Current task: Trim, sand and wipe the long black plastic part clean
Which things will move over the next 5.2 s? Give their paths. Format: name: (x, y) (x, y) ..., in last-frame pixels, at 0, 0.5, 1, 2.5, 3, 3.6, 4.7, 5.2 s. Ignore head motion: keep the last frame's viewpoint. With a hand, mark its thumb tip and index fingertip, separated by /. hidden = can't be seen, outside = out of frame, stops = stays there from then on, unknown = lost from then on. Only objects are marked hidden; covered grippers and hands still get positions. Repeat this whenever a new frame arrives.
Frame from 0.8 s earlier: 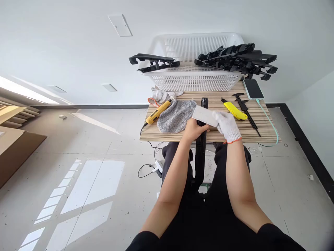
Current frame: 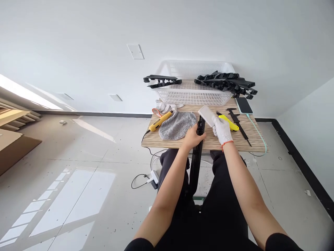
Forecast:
long black plastic part: (197, 155) (197, 157) (195, 156) (198, 153) (201, 148) (199, 152) (197, 157) (197, 153)
grey and white sanding block: (207, 117) (209, 118) (211, 119) (209, 119) (210, 127) (209, 125) (210, 120) (218, 118)
left hand: (204, 134)/(201, 132) (205, 135)/(204, 133) (206, 137)/(205, 134) (213, 137)/(204, 138) (209, 137)/(202, 140) (209, 137)/(202, 140) (203, 136)/(198, 140) (203, 137)/(200, 137)

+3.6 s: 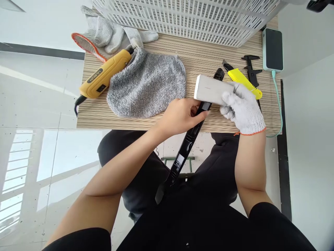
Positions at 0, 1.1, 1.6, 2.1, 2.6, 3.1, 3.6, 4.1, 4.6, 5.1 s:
long black plastic part: (191, 137) (187, 142) (187, 136) (186, 137) (185, 138) (188, 129) (147, 147) (160, 132) (165, 98) (184, 104)
grey and white sanding block: (213, 91) (220, 81) (236, 76) (212, 97) (212, 89) (215, 90) (197, 147) (239, 67) stops
left hand: (209, 112)/(197, 117) (199, 110)/(190, 115) (200, 111)/(193, 110) (199, 111)/(192, 113) (198, 107)/(190, 112) (195, 100)/(186, 108) (131, 82)/(148, 105) (137, 83)/(149, 98) (159, 92)/(169, 93) (195, 118)/(198, 107)
right hand: (224, 86)/(226, 85) (215, 92)/(223, 91) (230, 80)/(234, 80) (232, 84)/(232, 84) (229, 79)/(232, 79) (229, 84)/(232, 83) (204, 133)/(207, 131) (211, 99)/(208, 90) (178, 140)/(180, 117) (191, 134)/(185, 122)

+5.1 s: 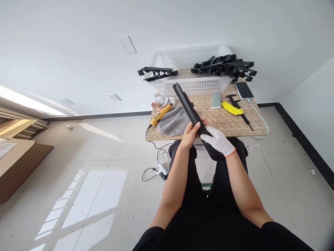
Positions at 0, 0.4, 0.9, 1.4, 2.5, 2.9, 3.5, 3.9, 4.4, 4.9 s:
long black plastic part: (196, 120) (170, 131) (187, 95) (188, 98) (190, 99) (191, 99) (191, 99) (190, 99) (191, 98) hidden
yellow heat gun: (161, 115) (161, 115) (161, 116) (161, 114) (150, 114) (150, 113) (156, 113) (161, 114) (167, 113) (176, 114)
grey cloth: (173, 122) (173, 122) (173, 122) (173, 122) (173, 122) (173, 122) (173, 122) (173, 122) (173, 122) (195, 126)
left hand: (201, 124)/(203, 122) (165, 127)/(169, 123) (162, 122)/(160, 116) (159, 121)/(157, 116) (150, 121)/(146, 118) (151, 121)/(147, 117) (156, 122)/(153, 117) (160, 123)/(157, 117) (167, 122)/(164, 117) (176, 123)/(173, 117)
right hand: (202, 136)/(198, 132) (221, 140)/(211, 133) (218, 92)/(216, 100) (208, 91)/(210, 97) (207, 93)/(209, 96) (207, 93)/(208, 96) (207, 93)/(209, 97) (207, 93)/(209, 96) (223, 91)/(212, 94) unknown

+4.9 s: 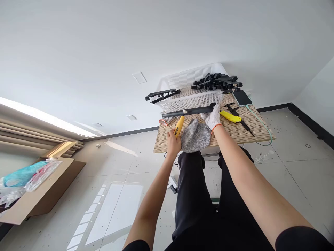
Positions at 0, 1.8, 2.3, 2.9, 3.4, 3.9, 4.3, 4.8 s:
long black plastic part: hidden hidden hidden (191, 111) (187, 110) (193, 109) (201, 120) (202, 123)
yellow heat gun: (179, 126) (192, 122) (162, 125) (158, 126) (161, 128) (159, 131) stops
grey cloth: (196, 136) (204, 137) (201, 139) (201, 139) (201, 139) (189, 121) (189, 121) (176, 106)
left hand: (179, 135)/(176, 130) (192, 131)/(189, 126) (163, 131)/(160, 131) (161, 132)/(158, 132) (164, 133)/(161, 129) (193, 125)/(192, 119) (193, 126)/(192, 125) (165, 115)/(174, 111)

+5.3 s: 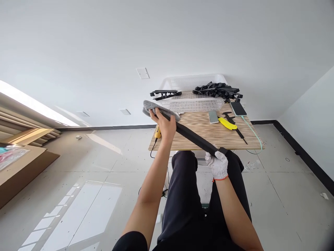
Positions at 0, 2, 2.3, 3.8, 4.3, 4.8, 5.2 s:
long black plastic part: (188, 133) (195, 133) (193, 138) (209, 130) (210, 131) (210, 135) (210, 138)
grey cloth: (161, 111) (137, 117) hidden (187, 140) (187, 140) (191, 142) (192, 145)
left hand: (170, 116)/(157, 107) (141, 90)/(139, 102) unknown
right hand: (214, 153)/(214, 148) (223, 150)/(221, 146) (219, 150)/(218, 146) (231, 122)/(230, 124) (234, 122)/(230, 123) (238, 125)/(230, 128) (240, 126)/(232, 132)

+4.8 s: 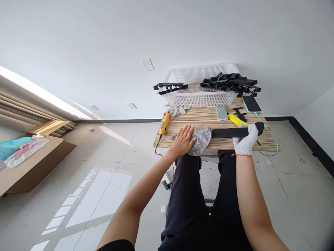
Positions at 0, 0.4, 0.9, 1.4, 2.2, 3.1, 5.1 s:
long black plastic part: (218, 133) (219, 137) (192, 150) (196, 154) (202, 152) (201, 158) (198, 157)
grey cloth: (197, 140) (198, 143) (174, 160) (181, 162) (187, 163) (204, 154) hidden
left hand: (196, 138)/(194, 127) (199, 142)/(193, 138) (174, 162)/(162, 166) (176, 159)/(176, 166) (198, 158)/(192, 159) (219, 147)/(218, 137) unknown
right hand: (252, 123)/(242, 126) (255, 125)/(244, 131) (218, 131)/(218, 129) (219, 128)/(222, 126) (222, 126)/(225, 125) (230, 124)/(227, 126) (236, 123)/(231, 126)

